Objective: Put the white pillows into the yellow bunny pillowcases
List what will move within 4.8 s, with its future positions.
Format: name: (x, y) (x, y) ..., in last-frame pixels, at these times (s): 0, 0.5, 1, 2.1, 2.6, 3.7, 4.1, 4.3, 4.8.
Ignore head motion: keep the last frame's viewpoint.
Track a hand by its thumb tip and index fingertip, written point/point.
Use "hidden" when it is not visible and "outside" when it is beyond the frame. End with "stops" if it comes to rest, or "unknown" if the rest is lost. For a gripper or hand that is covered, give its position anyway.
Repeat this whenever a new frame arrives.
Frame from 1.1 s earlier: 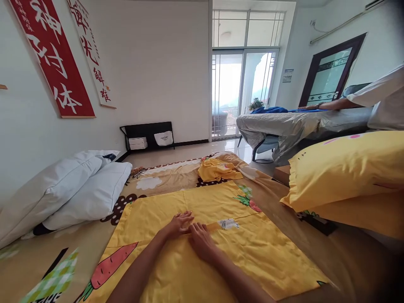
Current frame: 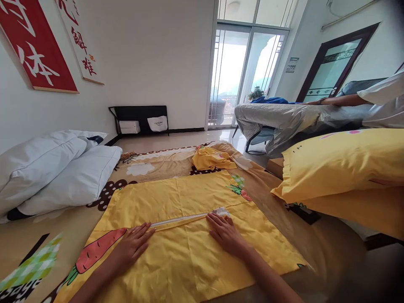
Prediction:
left hand: (148, 244)/(156, 230) (124, 241)/(131, 232) (120, 240)/(129, 227) stops
right hand: (210, 230)/(205, 216) (178, 228)/(177, 226) (133, 240)/(132, 237) (131, 229)/(133, 227) (128, 233)/(127, 233) unknown

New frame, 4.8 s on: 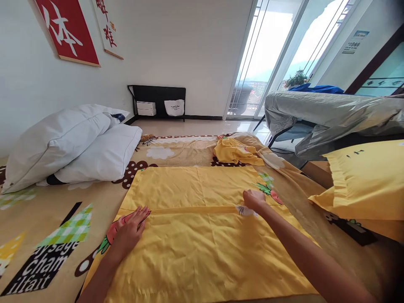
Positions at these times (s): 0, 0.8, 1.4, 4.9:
yellow bunny pillowcase with carrot print: (199, 219) (208, 229) (207, 219) (227, 285)
white pillow: (56, 141) (56, 141) (56, 141) (248, 145)
left hand: (143, 221)/(150, 210) (208, 207)/(213, 201) (202, 186)/(205, 179) (178, 157)/(192, 151)
right hand: (238, 198)/(239, 195) (208, 226)/(204, 223) (202, 237)/(206, 239) outside

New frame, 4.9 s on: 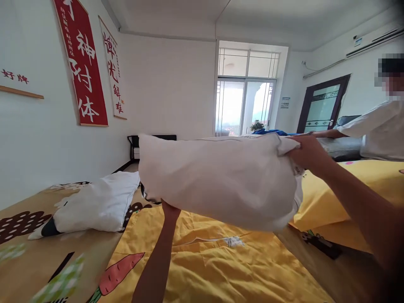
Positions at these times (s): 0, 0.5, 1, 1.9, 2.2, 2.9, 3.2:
white pillow: (218, 179) (258, 209) (260, 228) (293, 211) (308, 238) (300, 234) (283, 208)
left hand: (169, 193)/(180, 188) (181, 194)/(178, 192) (191, 202)/(187, 201) (210, 189)/(199, 180) (210, 183)/(206, 176) (208, 204)/(206, 192) (189, 266)/(192, 252)
right hand: (289, 150)/(281, 152) (319, 167)/(321, 170) (287, 177)/(284, 177) (253, 149)/(243, 140) (212, 192)/(210, 170) (211, 191)/(204, 184) (234, 165)/(226, 162)

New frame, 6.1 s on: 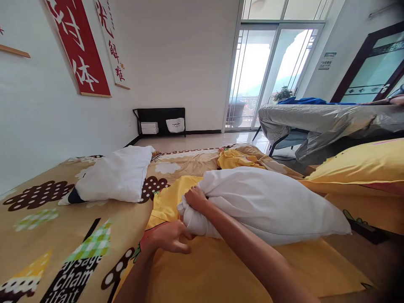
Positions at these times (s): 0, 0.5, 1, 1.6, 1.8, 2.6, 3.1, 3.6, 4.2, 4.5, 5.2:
yellow bunny pillowcase with carrot print: (199, 257) (204, 263) (208, 264) (186, 267) (207, 268) (247, 260) (261, 257) (222, 250) (210, 256) (201, 258) (259, 280)
white pillow: (262, 205) (264, 213) (264, 212) (264, 218) (268, 215) (270, 208) (273, 210) (273, 219) (283, 223) (284, 227) (280, 226)
left hand: (189, 250)/(178, 244) (184, 226)/(179, 232) (181, 211)/(183, 208) (180, 218)/(182, 212) (178, 215)/(180, 213) (191, 221)/(188, 225) (197, 225)/(199, 229) (198, 230)/(195, 238) (194, 195)/(199, 191) (189, 202)/(185, 200) (213, 195)/(206, 204)
right hand: (189, 197)/(189, 199) (192, 230)/(192, 217) (189, 221)/(186, 214) (202, 281)/(188, 240) (203, 236)/(193, 222) (201, 225)/(199, 219) (193, 213)/(188, 214) (209, 208)/(205, 195) (214, 223)/(209, 222) (215, 224)/(209, 222) (222, 202)/(216, 193)

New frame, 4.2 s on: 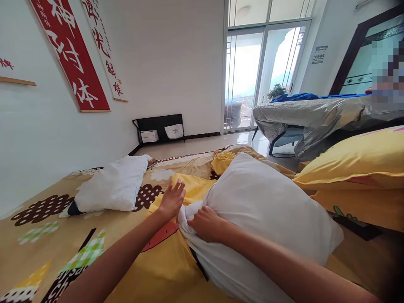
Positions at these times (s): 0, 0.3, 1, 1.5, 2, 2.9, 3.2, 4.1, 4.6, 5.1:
yellow bunny pillowcase with carrot print: (170, 257) (169, 256) (174, 257) (175, 255) (179, 242) (208, 264) (218, 258) (202, 242) (206, 254) (161, 242)
white pillow: (262, 223) (262, 228) (257, 226) (257, 229) (270, 219) (253, 200) (234, 186) (236, 189) (259, 208) (240, 241)
left hand: (180, 200)/(186, 196) (177, 207)/(174, 206) (193, 199)/(187, 209) (189, 202)/(187, 204) (205, 193)/(206, 191) (199, 239)/(185, 240) (206, 241)/(189, 241) (222, 259)/(219, 261) (218, 234)/(205, 240) (179, 254)/(170, 267)
right hand: (197, 227)/(194, 226) (197, 228)/(194, 226) (203, 206)/(200, 197) (211, 215)/(215, 207) (206, 191)/(205, 189) (219, 212)/(208, 209) (190, 197)/(191, 201) (195, 194)/(188, 194) (218, 233)/(210, 233) (208, 245)/(197, 234)

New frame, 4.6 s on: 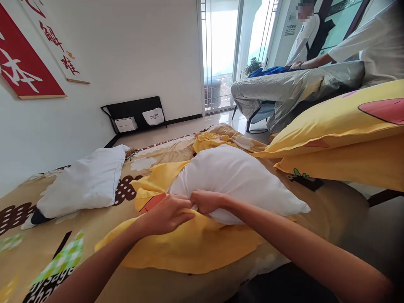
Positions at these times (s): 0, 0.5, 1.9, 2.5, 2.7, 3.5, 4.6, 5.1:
yellow bunny pillowcase with carrot print: (183, 234) (140, 232) (130, 226) (143, 177) (133, 176) (134, 183) hidden (164, 175)
white pillow: (234, 181) (214, 214) (217, 228) (208, 198) (209, 200) (211, 216) (169, 210) (173, 243)
left hand: (194, 214)/(182, 222) (159, 239)/(152, 253) (167, 181)/(175, 171) (160, 184)/(166, 174) (159, 191)/(166, 180) (188, 170)/(190, 168) unknown
right hand: (197, 211)/(190, 213) (185, 226)/(175, 217) (192, 181)/(190, 183) (183, 200)/(179, 178) (197, 182)/(197, 151) (193, 183)/(189, 176) (192, 200)/(179, 193) (208, 244)/(188, 216)

